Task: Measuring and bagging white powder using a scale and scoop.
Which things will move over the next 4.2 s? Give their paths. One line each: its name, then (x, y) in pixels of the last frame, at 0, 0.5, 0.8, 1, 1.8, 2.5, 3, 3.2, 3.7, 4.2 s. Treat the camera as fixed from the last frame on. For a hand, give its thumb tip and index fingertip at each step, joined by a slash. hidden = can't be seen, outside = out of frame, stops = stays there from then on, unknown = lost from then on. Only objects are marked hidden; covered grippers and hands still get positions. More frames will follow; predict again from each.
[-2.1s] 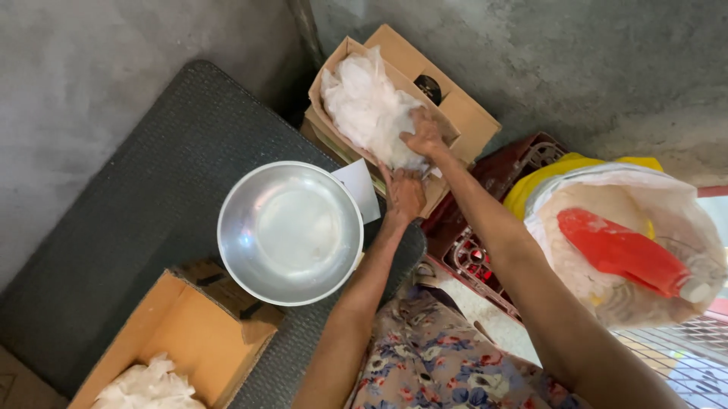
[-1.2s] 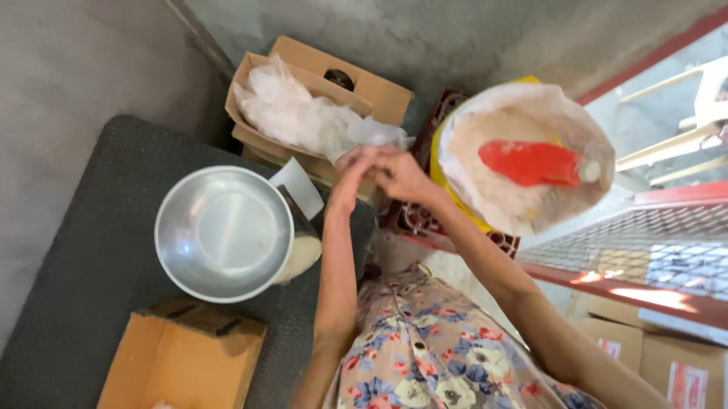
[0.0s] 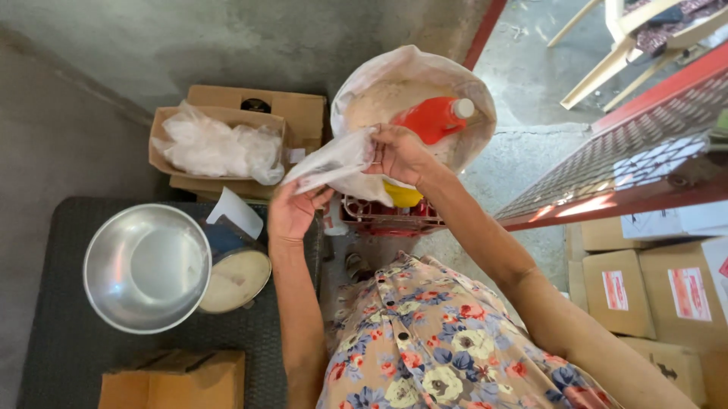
red plastic scoop: (432, 119) (432, 119) (432, 119) (432, 119) (432, 119) (432, 119) (432, 119) (432, 119) (425, 116) (439, 93)
clear plastic bag: (339, 166) (363, 144) (383, 143) (376, 149) (361, 159) (391, 123) (383, 138) (385, 112) (342, 98) (278, 90)
left hand: (292, 180)/(305, 167) (313, 124)/(322, 126) (356, 156)/(355, 153) (331, 138)/(339, 134) (332, 134)/(336, 135) (344, 128)/(345, 121) (350, 125)/(353, 118) (353, 128)/(362, 121) (363, 110)/(327, 90) (298, 96)/(255, 85)
right hand: (376, 134)/(366, 134) (394, 138)/(389, 137) (425, 103)/(411, 106) (419, 116)/(402, 117) (394, 134)/(382, 128) (440, 103)/(428, 94) (416, 153)/(402, 137) (423, 113)/(419, 82) (445, 130)/(445, 107) (455, 127)/(446, 115)

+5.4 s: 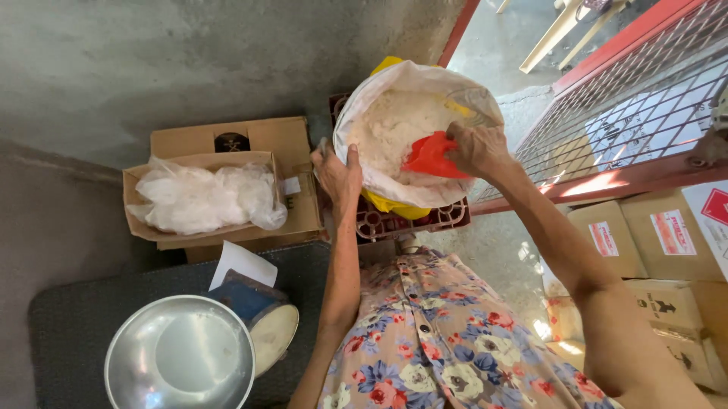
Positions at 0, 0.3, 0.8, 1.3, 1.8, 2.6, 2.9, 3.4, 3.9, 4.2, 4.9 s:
red plastic scoop: (438, 156) (450, 129) (445, 144) (413, 147) (399, 143) (404, 166) (412, 189) (431, 230) (466, 286) (507, 346) (636, 330)
clear plastic bag: (323, 150) hidden hidden hidden hidden (319, 157) (332, 168) (325, 185) (308, 200) (354, 189) (455, 178)
white and yellow sack of powder: (417, 136) (419, 138) (424, 135) (423, 139) (420, 138) (415, 145) (435, 144) (431, 170) stops
left hand: (353, 145)/(325, 135) (355, 140)/(347, 138) (350, 135)/(342, 133) (352, 137)/(345, 137) (351, 140)/(343, 145) (340, 148)/(332, 152) (370, 150)/(364, 146) (320, 166)/(298, 150) (289, 190)/(284, 188) (343, 179)/(336, 166) (448, 206)/(445, 182)
right hand: (446, 156)/(453, 136) (456, 138)/(467, 123) (452, 150)/(462, 142) (419, 156)/(426, 146) (407, 152)/(415, 138) (411, 169)/(426, 159) (426, 188)/(441, 183) (441, 207)/(456, 204) (463, 220)/(474, 216) (466, 234)/(476, 228) (508, 215)/(519, 211)

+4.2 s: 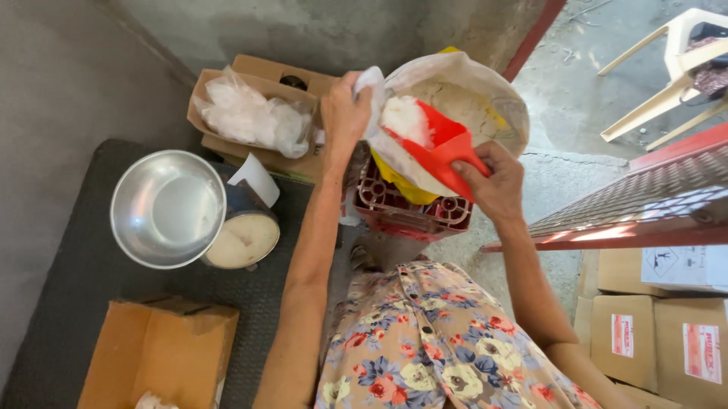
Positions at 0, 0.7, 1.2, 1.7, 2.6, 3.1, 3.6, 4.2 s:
red plastic scoop: (441, 145) (493, 141) (437, 142) (262, 183) (133, 243) (130, 263) (106, 248) (115, 245)
clear plastic bag: (371, 100) (453, 99) (395, 119) (221, 184) (158, 245) (152, 252) (154, 247) (149, 252)
left hand: (363, 85)/(361, 73) (446, 125)/(450, 101) (402, 152)/(396, 134) (221, 225)/(215, 215) (115, 269)/(113, 258) (109, 272)/(104, 259) (111, 277)/(101, 262) (113, 288)/(95, 278)
right hand: (457, 164)/(467, 161) (500, 156)/(511, 154) (446, 153)/(456, 150) (278, 183)/(288, 173) (135, 234)/(115, 232) (145, 256)/(129, 250) (120, 239)/(110, 238) (131, 239)/(109, 239)

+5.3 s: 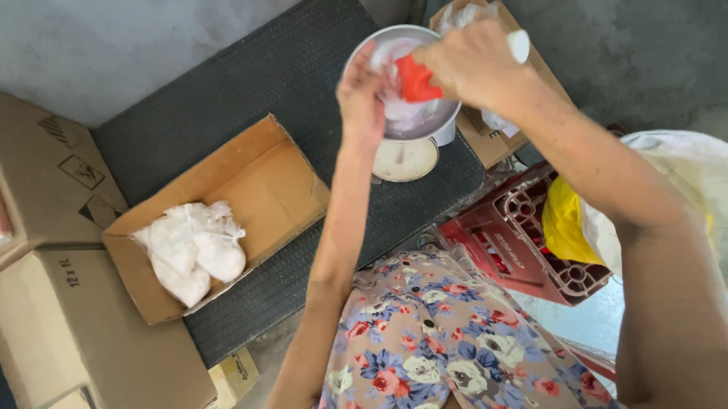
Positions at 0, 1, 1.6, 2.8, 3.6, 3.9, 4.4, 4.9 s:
red plastic scoop: (421, 77) (464, 65) (706, 149) (655, 202) (640, 194) (649, 198) (649, 187) (668, 224)
clear plastic bag: (400, 82) (405, 75) (383, 78) stops
white and yellow sack of powder: (654, 207) (654, 207) (654, 207) (682, 192) (664, 207) (679, 197) (683, 203) (701, 200)
left hand: (384, 77)/(374, 45) (384, 84)/(376, 59) (489, 84)/(485, 59) (586, 129)/(598, 143) (567, 168)/(572, 172) (580, 155)/(586, 163) (570, 150)/(568, 160) (599, 175)/(577, 161)
right hand: (439, 70)/(433, 63) (489, 81)/(499, 62) outside (656, 217)/(670, 212) (640, 200)/(656, 201) (649, 208)/(666, 212) (651, 199)/(668, 204) (668, 243)/(686, 249)

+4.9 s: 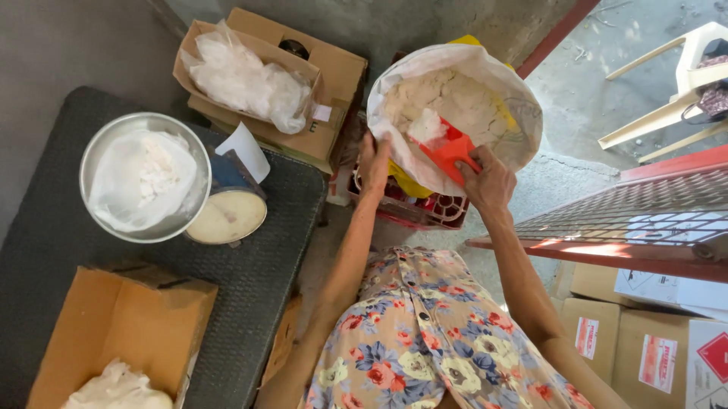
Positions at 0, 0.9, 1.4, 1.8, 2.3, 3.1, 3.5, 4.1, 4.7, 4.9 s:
red plastic scoop: (449, 149) (446, 168) (469, 179) (471, 181) (495, 174) (424, 168) (278, 203) (148, 223) (92, 246) (102, 234)
clear plastic bag: (142, 177) (142, 177) (142, 177) (142, 177) (142, 177) (142, 177) (142, 177) (164, 189) (124, 202) (131, 210)
white and yellow sack of powder: (454, 117) (457, 113) (453, 114) (456, 105) (444, 99) (452, 131) stops
left hand: (386, 137)/(370, 130) (405, 146)/(395, 138) (395, 154)/(385, 148) (431, 165)/(439, 160) (426, 146)/(431, 148) (394, 208)/(392, 199) (201, 257)/(202, 249) (85, 220)/(96, 213) (48, 237)/(52, 226) (37, 245)/(43, 235)
right hand: (458, 164)/(473, 160) (457, 179)/(472, 179) (481, 193)/(491, 192) (480, 197)/(493, 194) (506, 189)/(518, 191) (444, 181)/(453, 181) (302, 205)/(307, 195) (161, 219)/(160, 201) (99, 242)/(90, 224) (112, 232)/(94, 221)

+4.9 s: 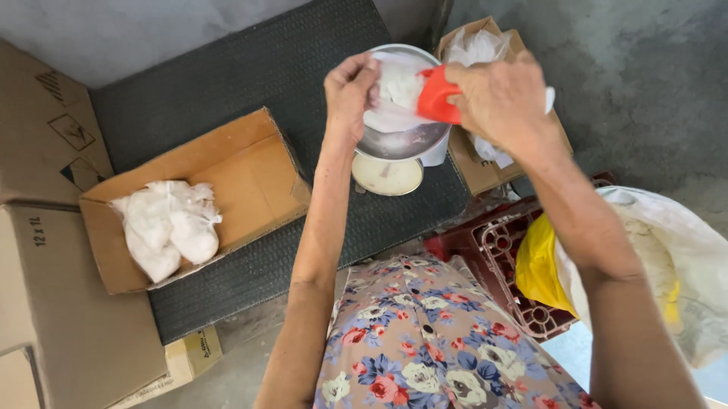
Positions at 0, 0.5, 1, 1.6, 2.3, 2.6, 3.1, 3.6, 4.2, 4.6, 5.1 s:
red plastic scoop: (441, 94) (426, 81) (449, 78) (512, 87) (675, 264) (677, 258) (659, 244) (645, 234) (655, 229) (668, 247) (679, 254)
clear plastic bag: (396, 93) (395, 95) (401, 91) (417, 78) (471, 86) stops
white and yellow sack of powder: (637, 267) (637, 267) (637, 267) (637, 267) (637, 267) (637, 267) (664, 262) (640, 261) (651, 261) (696, 263) (677, 265)
left hand: (374, 61)/(379, 58) (371, 63)/(378, 60) (374, 61)/(380, 53) (396, 64)/(384, 38) (605, 187)/(612, 175) (595, 192)/(598, 186) (583, 173)/(582, 182) (574, 185)/(582, 196) (589, 185)/(591, 194) (629, 160)/(637, 169) (620, 174)/(620, 190)
right hand: (448, 100)/(450, 82) (439, 89)/(448, 75) (471, 72)/(463, 62) (546, 105)/(561, 98) (688, 283)/(712, 279) (683, 273)/(700, 271) (656, 258)/(672, 259) (640, 250)/(658, 247) (659, 244)/(676, 248) (668, 266)/(678, 271) (680, 271)/(688, 278)

